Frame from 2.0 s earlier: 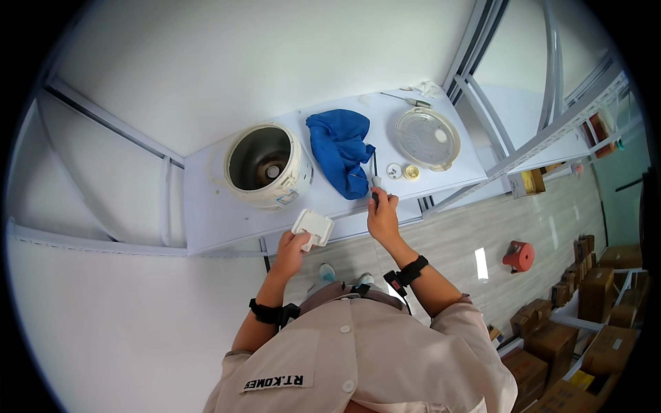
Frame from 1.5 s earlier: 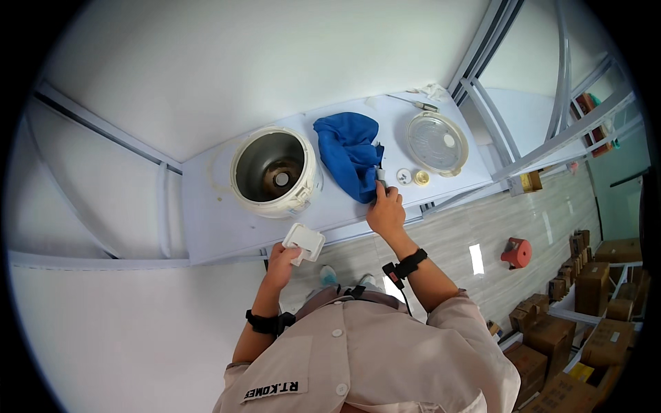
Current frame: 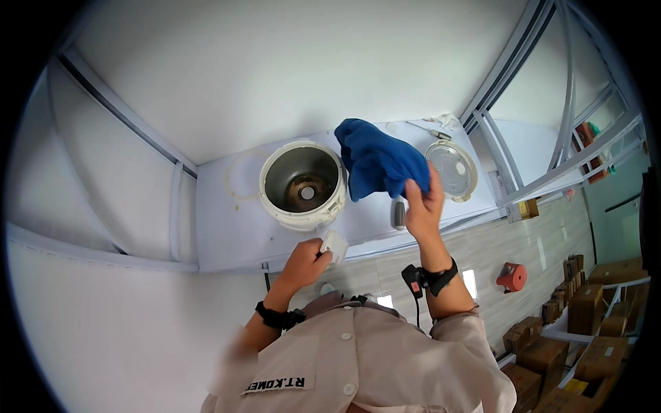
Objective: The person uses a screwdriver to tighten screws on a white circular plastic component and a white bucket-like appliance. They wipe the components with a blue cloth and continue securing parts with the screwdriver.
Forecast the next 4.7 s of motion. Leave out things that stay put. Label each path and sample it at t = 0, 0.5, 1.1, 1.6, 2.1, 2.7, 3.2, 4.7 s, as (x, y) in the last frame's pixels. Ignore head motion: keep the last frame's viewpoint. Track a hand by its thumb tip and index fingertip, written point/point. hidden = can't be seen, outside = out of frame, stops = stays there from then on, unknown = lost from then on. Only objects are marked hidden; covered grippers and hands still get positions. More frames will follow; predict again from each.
small white plastic cover: (334, 247) (361, 261) (402, 281) (410, 274) (412, 287) hidden hidden (328, 254)
blue cloth: (380, 160) (391, 249) (426, 266) (463, 264) (451, 305) (432, 293) (430, 279) (420, 246)
left hand: (329, 253)/(321, 256) (373, 258)/(373, 259) (400, 284)/(396, 285) (402, 283)/(393, 279) (413, 292)/(410, 281) (401, 255)/(416, 272) (396, 247)/(403, 274) (325, 242)/(323, 253)
right hand: (406, 180)/(409, 161) (386, 275)/(390, 251) (414, 271)/(426, 248) (474, 264)/(480, 242) (439, 308)/(454, 291) (417, 316)/(426, 303) (411, 303)/(423, 280) (413, 242)/(423, 214)

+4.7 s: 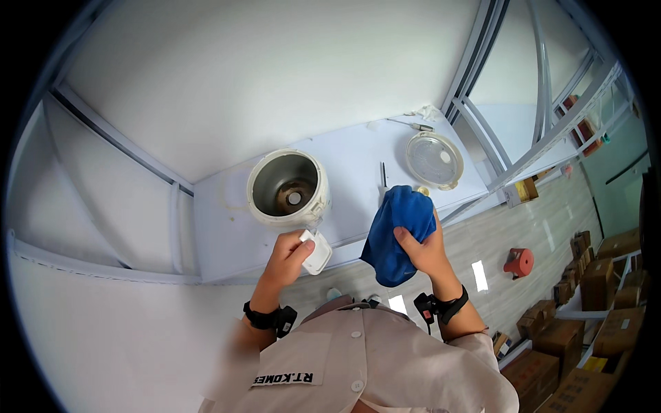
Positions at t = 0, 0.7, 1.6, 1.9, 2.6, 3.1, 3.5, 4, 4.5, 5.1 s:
grey-handled screwdriver with black shaft: (384, 186) (384, 186) (384, 186) (384, 186) (384, 190) (375, 183) (368, 225) (427, 255) (507, 266) (488, 281)
small white plastic cover: (315, 252) (281, 242) (305, 221) (305, 220) (297, 232) (293, 242) (323, 251) (395, 267) (461, 272) (460, 286)
blue cloth: (398, 232) (363, 179) (345, 155) stops
left hand: (311, 241)/(311, 252) (270, 231)/(278, 237) (296, 216)/(298, 226) (298, 214)/(302, 219) (289, 224)/(293, 231) (286, 234)/(292, 238) (317, 242)/(318, 251) (394, 258)/(394, 267) (447, 258)/(451, 260) (449, 257)/(449, 248)
right hand: (394, 231)/(402, 203) (348, 173)/(359, 158) (353, 176)/(356, 167) (379, 204)/(389, 198) (382, 209)/(391, 197) (380, 206)/(389, 193) (384, 251)/(387, 228) (404, 271)/(410, 260) (466, 275)/(473, 267) (470, 288)/(473, 281)

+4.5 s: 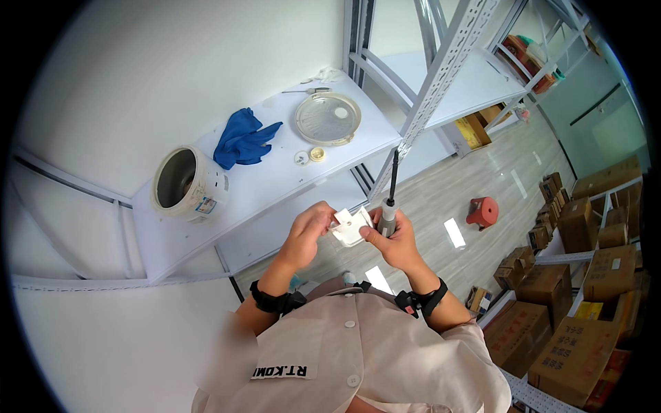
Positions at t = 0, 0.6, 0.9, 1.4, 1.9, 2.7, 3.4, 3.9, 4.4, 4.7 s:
grey-handled screwdriver with black shaft: (389, 211) (390, 233) (388, 237) (370, 238) (359, 241) (351, 238) (345, 230) (337, 219) (330, 200) (316, 201)
small white plastic cover: (352, 227) (372, 245) (375, 248) (365, 246) (364, 249) (349, 243) (340, 239) (332, 232) (322, 217) (312, 219)
left hand: (326, 214)/(338, 216) (336, 213)/(336, 204) (342, 220)/(344, 212) (326, 226)/(328, 217) (313, 236)/(313, 228) (320, 238)/(321, 224) (306, 218)/(312, 208) (306, 217)/(307, 201) (312, 228)/(301, 202) (305, 229)/(300, 211)
right hand: (360, 231)/(369, 220) (385, 245)/(387, 238) (389, 252)/(387, 239) (379, 252)/(375, 239) (377, 251)/(372, 241) (368, 253)/(363, 238) (357, 245)/(354, 231) (347, 234)/(346, 222) (333, 218)/(333, 208) (322, 220)/(322, 210)

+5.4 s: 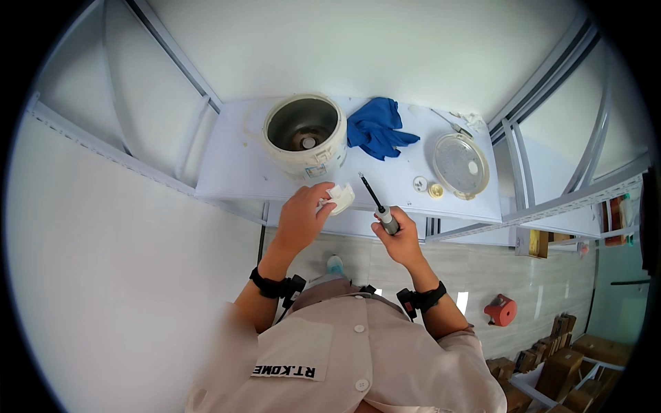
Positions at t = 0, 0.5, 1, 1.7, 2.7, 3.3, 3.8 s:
grey-handled screwdriver with black shaft: (382, 213) (361, 187) (353, 177) (346, 175) (348, 171) stops
small white plastic cover: (339, 198) (322, 172) (315, 170) (314, 169) (315, 163) stops
left hand: (332, 206)/(329, 189) (321, 182)/(319, 170) (322, 183)/(321, 172) (317, 178)/(318, 171) (320, 176)/(319, 152) (322, 174)/(323, 157) (321, 170)/(323, 156)
right hand: (373, 224)/(379, 215) (352, 199)/(356, 188) (340, 190)/(346, 180) (335, 189)/(338, 173) (336, 185)/(339, 162) (335, 185)/(340, 159) (338, 186)/(341, 168)

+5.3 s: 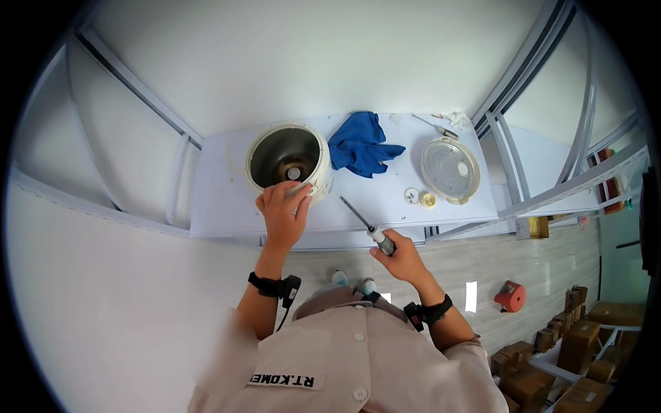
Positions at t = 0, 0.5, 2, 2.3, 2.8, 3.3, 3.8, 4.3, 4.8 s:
grey-handled screwdriver with black shaft: (375, 233) (365, 238) (351, 236) (350, 234) (351, 234) (352, 234) (350, 236) (354, 230) (360, 229)
left hand: (308, 198)/(309, 187) (310, 198)/(312, 185) (311, 198)/(312, 183) (311, 199)/(312, 183) (314, 215)/(314, 203) (349, 242)/(359, 234) (351, 239)/(359, 230) (356, 236)/(362, 226) (361, 231)/(362, 226)
right hand: (371, 252)/(377, 240) (362, 257)/(370, 244) (351, 256)/(359, 237) (360, 263)/(369, 237) (372, 247)/(371, 238) (358, 263)/(368, 244) (366, 254)/(368, 244) (377, 246)/(377, 238) (377, 249)/(384, 235)

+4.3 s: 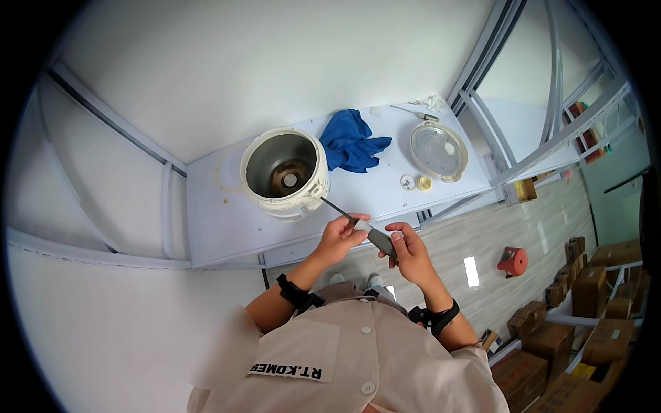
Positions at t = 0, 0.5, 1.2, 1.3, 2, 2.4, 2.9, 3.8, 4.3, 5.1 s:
right hand: (388, 236)/(386, 229) (389, 239)/(392, 225) (390, 232)/(384, 232) (389, 232)/(382, 233) (383, 241)/(381, 235) (380, 250)/(384, 233) (379, 246)/(380, 234) (375, 245)/(374, 230) stops

